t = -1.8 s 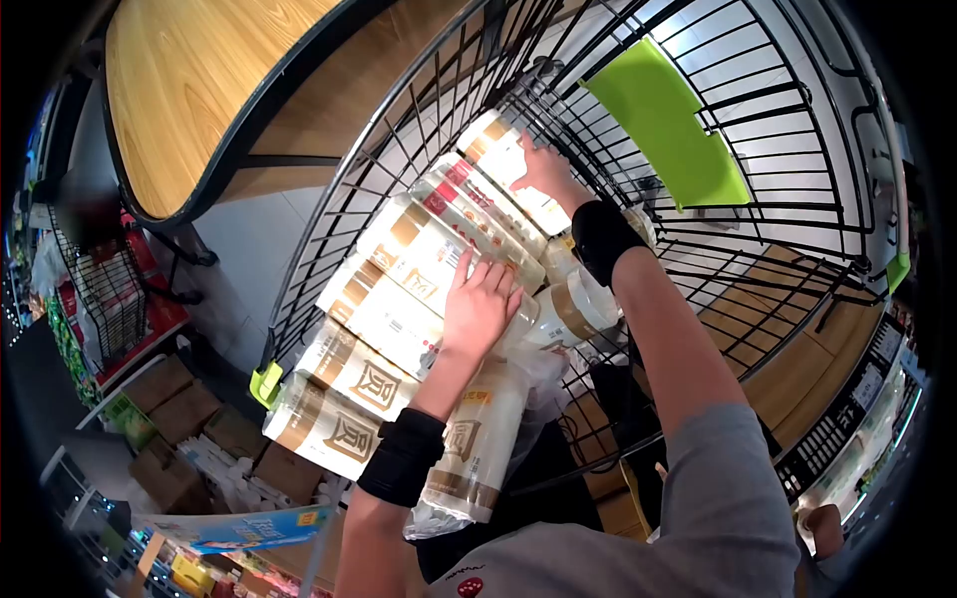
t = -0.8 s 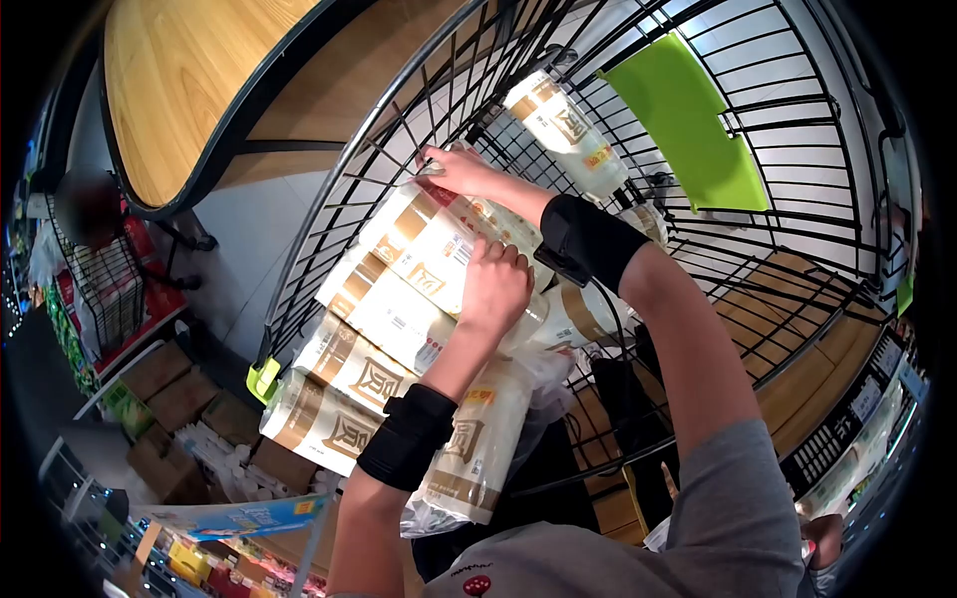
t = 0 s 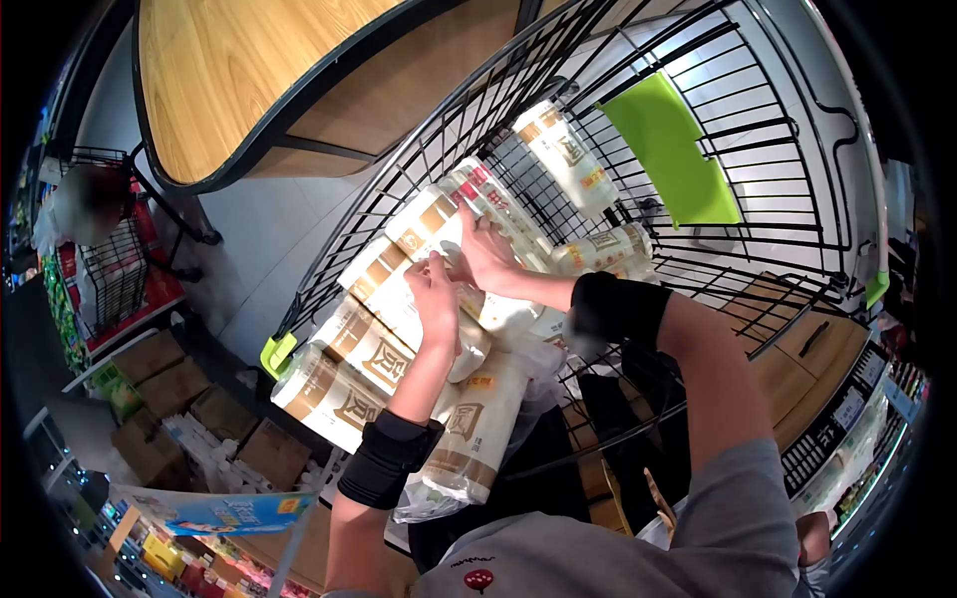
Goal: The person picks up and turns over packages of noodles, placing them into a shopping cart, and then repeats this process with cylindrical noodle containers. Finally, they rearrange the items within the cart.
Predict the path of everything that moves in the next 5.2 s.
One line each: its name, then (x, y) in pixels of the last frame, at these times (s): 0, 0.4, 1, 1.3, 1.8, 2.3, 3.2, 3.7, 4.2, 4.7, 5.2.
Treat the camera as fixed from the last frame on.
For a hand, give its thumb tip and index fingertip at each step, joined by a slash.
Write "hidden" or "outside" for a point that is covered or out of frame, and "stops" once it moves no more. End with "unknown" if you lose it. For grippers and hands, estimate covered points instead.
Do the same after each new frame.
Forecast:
white noodle roll with gold band: (464, 257) (518, 215) (534, 187) (525, 183) (525, 183) (525, 183) (525, 183) (525, 183) hidden hidden hidden
large noodle roll with red band: (493, 227) (493, 227) (493, 227) (493, 227) (477, 239) (401, 337) hidden outside outside outside outside
left hand: (429, 253)/(427, 264) (467, 254)/(476, 255) (484, 270)/(474, 268) (483, 266)/(476, 264) (464, 274)/(461, 269) (480, 343)/(367, 230) unknown
right hand: (459, 263)/(468, 205) (496, 230)/(520, 164) (517, 196)/(541, 146) (470, 190)/(490, 145) (439, 231)/(456, 163) (388, 364)/(381, 207) outside outside outside outside outside

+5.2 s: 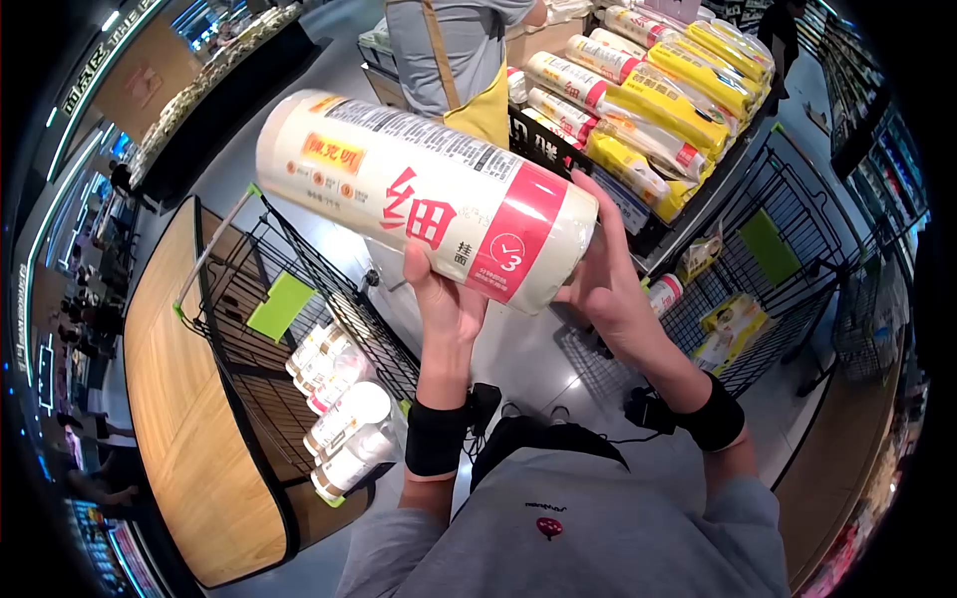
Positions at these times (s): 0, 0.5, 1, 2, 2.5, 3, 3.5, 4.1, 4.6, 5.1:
large noodle roll with red band: (426, 194) (430, 192) (494, 198) (575, 203) (698, 160) (701, 137) (618, 101) (606, 103) (730, 286) (693, 314)
left hand: (404, 250)/(438, 196) (304, 239)/(338, 192) (352, 231)/(389, 184) (426, 218)/(463, 175) (591, 156)/(593, 135) (611, 132)/(600, 119) (532, 105)/(540, 105) (510, 117)/(540, 110) (698, 270)/(688, 267) (669, 318)/(676, 327)
right hand: (571, 282)/(574, 177) (550, 229)/(571, 150) (608, 258)/(628, 169) (674, 268)/(704, 193) (765, 203)/(765, 167) (762, 175)/(757, 146) (684, 124)/(691, 105) (679, 123)/(686, 109) (787, 283)/(775, 287) (710, 284)/(708, 291)

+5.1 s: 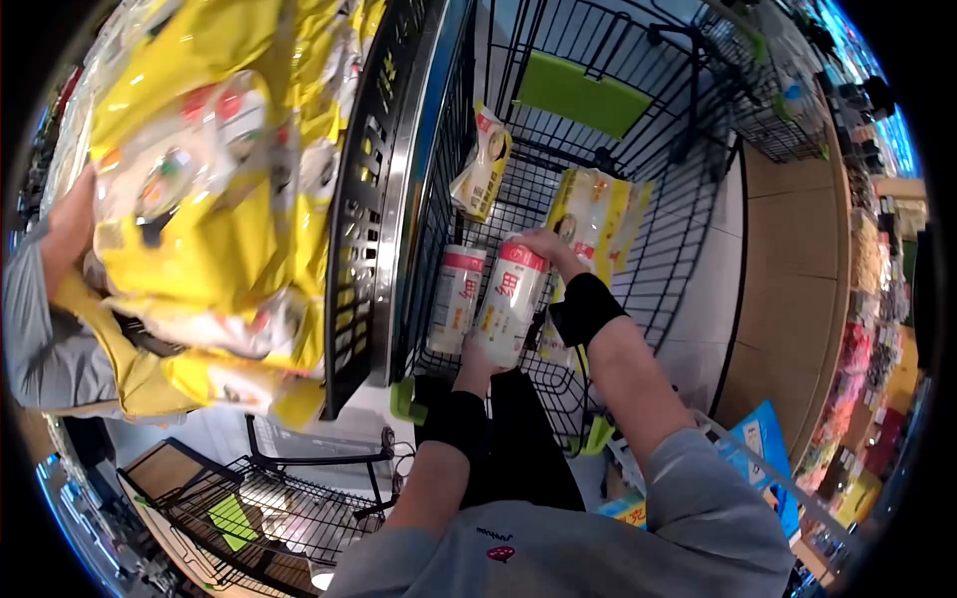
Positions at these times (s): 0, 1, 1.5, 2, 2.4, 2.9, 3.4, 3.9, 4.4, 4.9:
white noodle roll with red band: (456, 299) (459, 295) (522, 364) (160, 597) (155, 570) (80, 467) hidden hidden hidden hidden
left hand: (481, 329)/(502, 322) (444, 338)/(453, 330) (428, 381)/(475, 356) (151, 574)/(147, 549) (159, 571)/(157, 553) (172, 595)/(168, 583) outside (298, 571)/(304, 565) (311, 549)/(327, 551) (309, 542)/(332, 543)
right hand: (510, 245)/(516, 244) (450, 240)/(455, 236) (619, 189)/(588, 164) (101, 535)/(95, 489) (101, 506)/(110, 495) (77, 455)/(83, 430) outside (275, 551)/(274, 544) (294, 530)/(284, 520) (290, 525)/(298, 514)

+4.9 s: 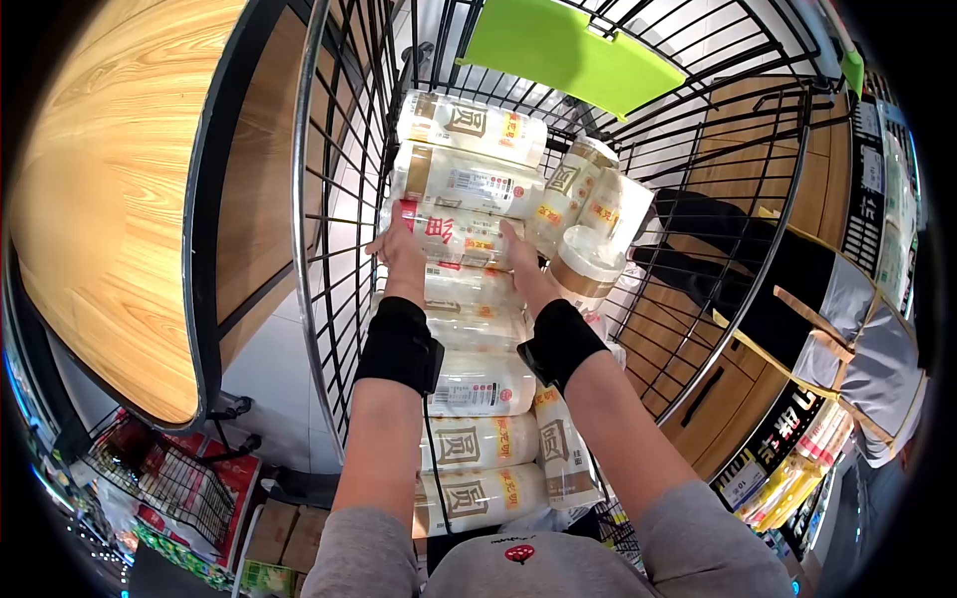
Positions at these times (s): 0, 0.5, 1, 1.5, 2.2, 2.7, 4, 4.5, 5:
white noodle roll with red band: (456, 235) (456, 233) (453, 239) (457, 238) (456, 237) (456, 235) (594, 367) outside outside
left hand: (398, 204)/(377, 244) (422, 214)/(379, 245) (439, 212)/(411, 259) (407, 213)/(393, 259) (416, 210)/(383, 247) (482, 235)/(435, 238) (619, 406)/(610, 359) outside outside/(717, 592)
right hand: (502, 221)/(507, 233) (505, 220)/(497, 223) (511, 218)/(504, 218) (515, 218)/(511, 218) (516, 218)/(514, 226) (517, 218)/(510, 223) (732, 397)/(676, 384) outside/(777, 563) (785, 581)/(791, 551)

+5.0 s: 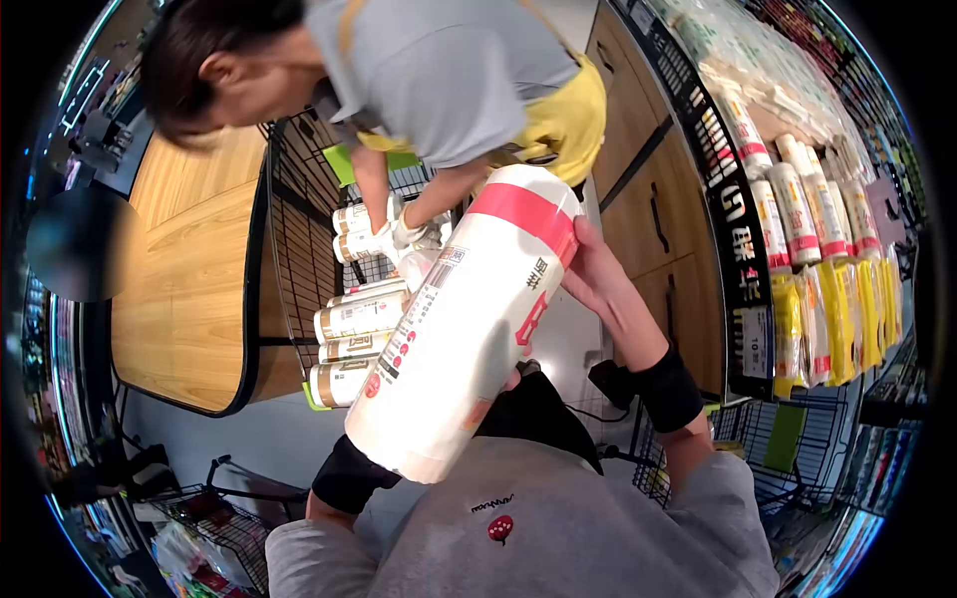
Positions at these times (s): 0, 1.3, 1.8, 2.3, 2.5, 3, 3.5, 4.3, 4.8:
white noodle roll with red band: (467, 321) (651, 378) (739, 389) (725, 384) (666, 391) (540, 399) (497, 386) (476, 381) (569, 370)
left hand: (430, 292)/(503, 311) (485, 325)/(529, 322) (599, 338)/(625, 333) (613, 351)/(634, 347) (556, 369)/(588, 370) (425, 400)/(474, 392) (389, 387)/(441, 380) (376, 381)/(425, 376) (460, 379)/(478, 328)
right hand: (574, 210)/(529, 193) (770, 395)/(760, 331) (822, 409)/(824, 350) (819, 382)/(808, 332) (779, 369)/(762, 325) (677, 348)/(650, 309) (630, 338)/(608, 304) (584, 341)/(577, 304) (693, 355)/(671, 325)

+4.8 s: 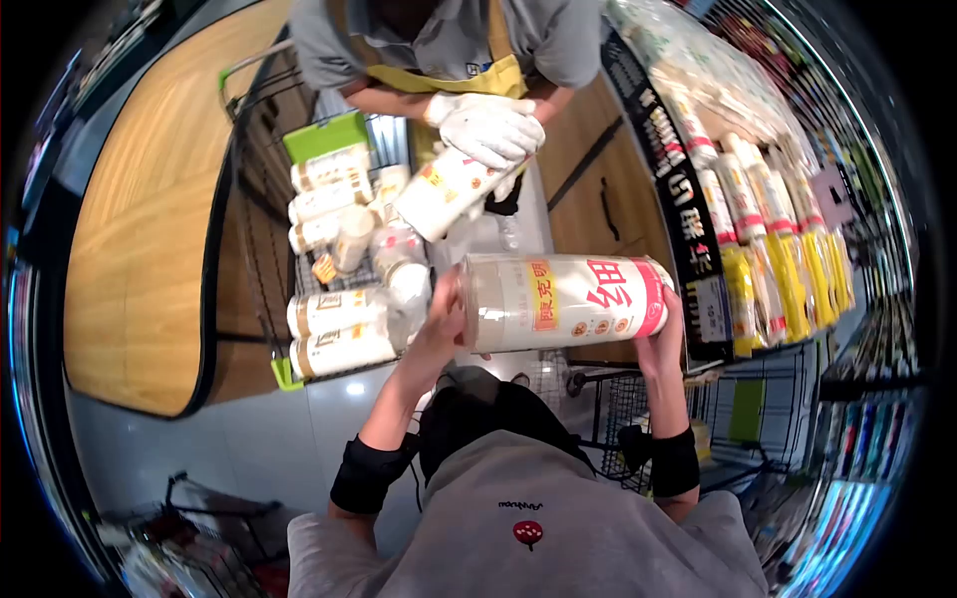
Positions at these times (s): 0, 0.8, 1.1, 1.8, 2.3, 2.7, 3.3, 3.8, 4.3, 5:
white noodle roll with red band: (562, 302) (746, 235) (765, 226) (693, 93) hidden hidden hidden hidden hidden hidden
left hand: (468, 305)/(473, 269) (699, 180)/(693, 191) (722, 181)/(706, 194) (651, 96)/(669, 105) (691, 131)/(691, 138) (709, 169)/(709, 173) (714, 178)/(713, 182) (737, 179)/(736, 181) (756, 196)/(755, 198) (737, 201)/(733, 200)
right hand: (668, 285)/(643, 266) (787, 271)/(772, 258) (812, 244)/(800, 233) (799, 147)/(786, 144) (788, 145)/(777, 145) (805, 195)/(795, 192) (812, 219)/(802, 213) (790, 200)/(779, 195) (790, 199)/(780, 194) (795, 193)/(790, 186)

